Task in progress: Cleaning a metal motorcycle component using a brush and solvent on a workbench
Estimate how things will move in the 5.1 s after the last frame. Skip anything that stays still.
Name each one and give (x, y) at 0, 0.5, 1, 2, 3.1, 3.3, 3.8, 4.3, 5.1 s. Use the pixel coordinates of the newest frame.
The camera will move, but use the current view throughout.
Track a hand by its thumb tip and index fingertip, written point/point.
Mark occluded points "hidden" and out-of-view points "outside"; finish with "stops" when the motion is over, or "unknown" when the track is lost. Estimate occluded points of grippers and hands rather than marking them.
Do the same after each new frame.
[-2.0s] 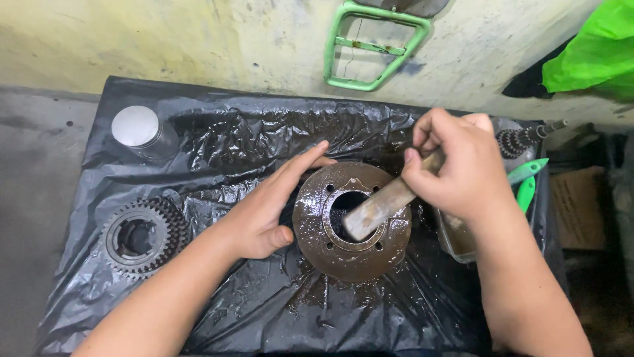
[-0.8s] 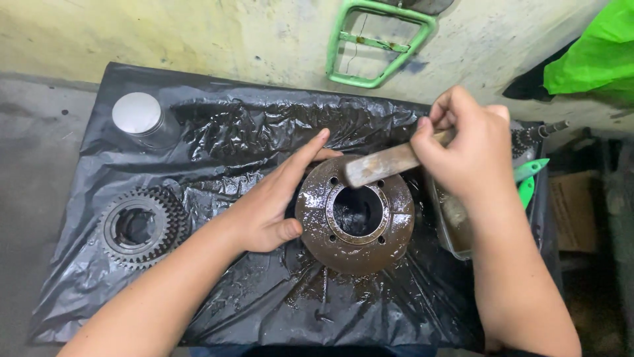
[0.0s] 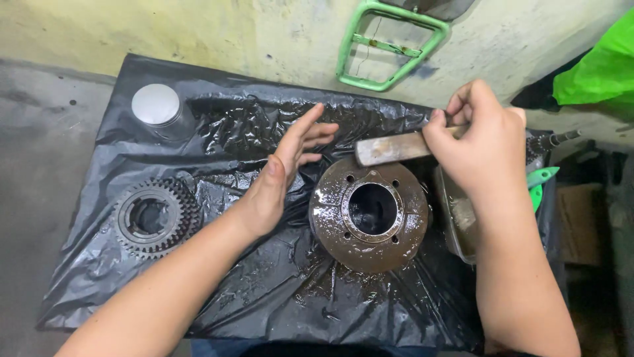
wooden-handled wire brush: (418, 145) (398, 161) (393, 159) (395, 153) (391, 168) (377, 203) (371, 200) (378, 177) (402, 187)
left hand: (270, 160)/(319, 109) (276, 160)/(322, 113) (278, 161)/(322, 111) (281, 163)/(325, 114) (288, 155)/(323, 114) (286, 155)/(323, 115) (289, 154)/(324, 114) (281, 153)/(320, 113) (281, 152)/(320, 111)
right hand: (440, 118)/(454, 118) (421, 130)/(439, 127) (418, 129)/(441, 124) (419, 124)/(444, 129) (413, 137)/(435, 145) (386, 169)/(410, 169) (385, 164)/(410, 170) (395, 144)/(420, 153) (413, 150)/(441, 156)

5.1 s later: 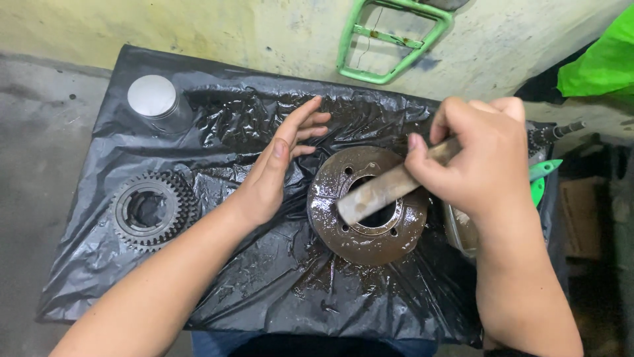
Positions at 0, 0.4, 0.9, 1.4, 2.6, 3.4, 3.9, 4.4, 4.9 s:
wooden-handled wire brush: (401, 179) (403, 167) (387, 182) (400, 149) (396, 148) (407, 168) (420, 167) (404, 160) (393, 158)
right hand: (413, 143)/(442, 148) (421, 132)/(445, 141) (401, 145)/(430, 155) (419, 118)/(444, 133) (411, 116)/(436, 130) (421, 136)/(444, 147) (431, 135)/(452, 144) (423, 129)/(446, 143) (411, 126)/(437, 139)

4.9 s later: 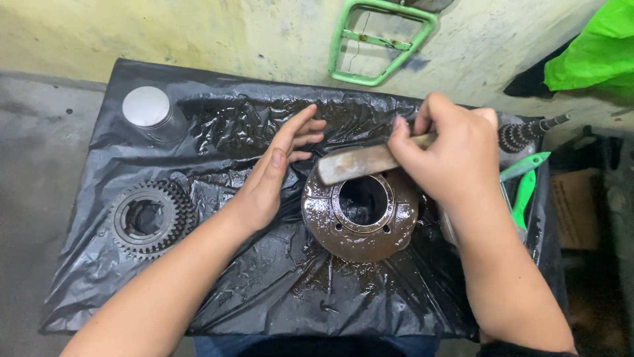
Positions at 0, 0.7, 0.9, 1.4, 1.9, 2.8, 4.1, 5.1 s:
wooden-handled wire brush: (384, 157) (401, 141) (373, 175) (377, 175) (373, 173) (403, 147) (428, 195) (408, 208)
right hand: (400, 125)/(425, 137) (417, 110)/(445, 126) (386, 142)/(411, 149) (391, 140)/(419, 149) (384, 138)/(411, 150) (418, 117)/(440, 135) (422, 163)/(446, 161) (403, 175)/(432, 172)

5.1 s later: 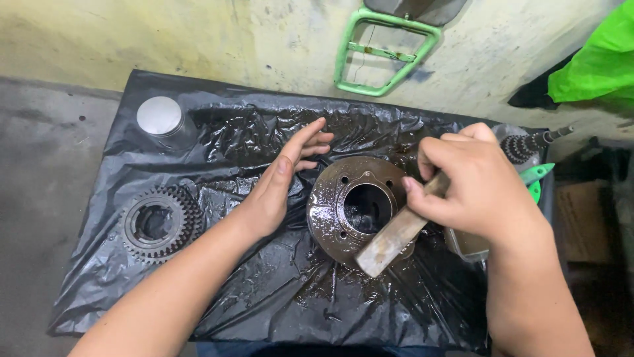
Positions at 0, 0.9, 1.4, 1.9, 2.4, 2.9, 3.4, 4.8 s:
wooden-handled wire brush: (411, 218) (379, 205) (378, 195) (376, 194) (383, 170) (388, 164) (383, 167) (376, 176)
right hand: (406, 185)/(434, 182) (391, 172)/(413, 174) (390, 163)/(414, 167) (383, 162)/(413, 170) (398, 137)/(426, 152) (403, 132)/(429, 148) (398, 134)/(423, 148) (389, 143)/(417, 153)

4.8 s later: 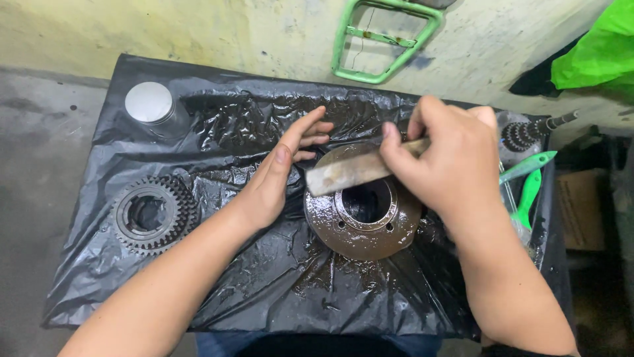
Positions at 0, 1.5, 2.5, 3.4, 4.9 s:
wooden-handled wire brush: (375, 165) (396, 146) (405, 145) (401, 145) (377, 165)
left hand: (281, 148)/(321, 111) (296, 144)/(320, 114) (307, 152)/(329, 145) (295, 216)/(336, 134) (275, 168)/(329, 127)
right hand: (389, 130)/(418, 141) (409, 114)/(433, 129) (420, 112)/(443, 131) (418, 113)/(442, 132) (393, 129)/(419, 145)

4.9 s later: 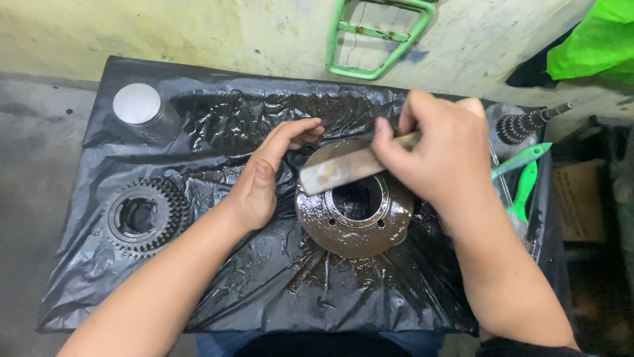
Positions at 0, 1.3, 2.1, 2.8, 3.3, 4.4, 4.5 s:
wooden-handled wire brush: (369, 161) (440, 119) (444, 215) (445, 201) (444, 199) (432, 211) (425, 216)
left hand: (260, 166)/(318, 124) (273, 164)/(320, 124) (271, 159)/(316, 123) (274, 162)/(319, 125) (280, 165)/(323, 128) (275, 162)/(318, 128) (275, 162)/(318, 127)
right hand: (383, 124)/(410, 140) (458, 81)/(481, 107) (443, 182)/(468, 187) (450, 167)/(464, 165) (451, 168)/(458, 164) (437, 176)/(447, 178) (426, 183)/(438, 185)

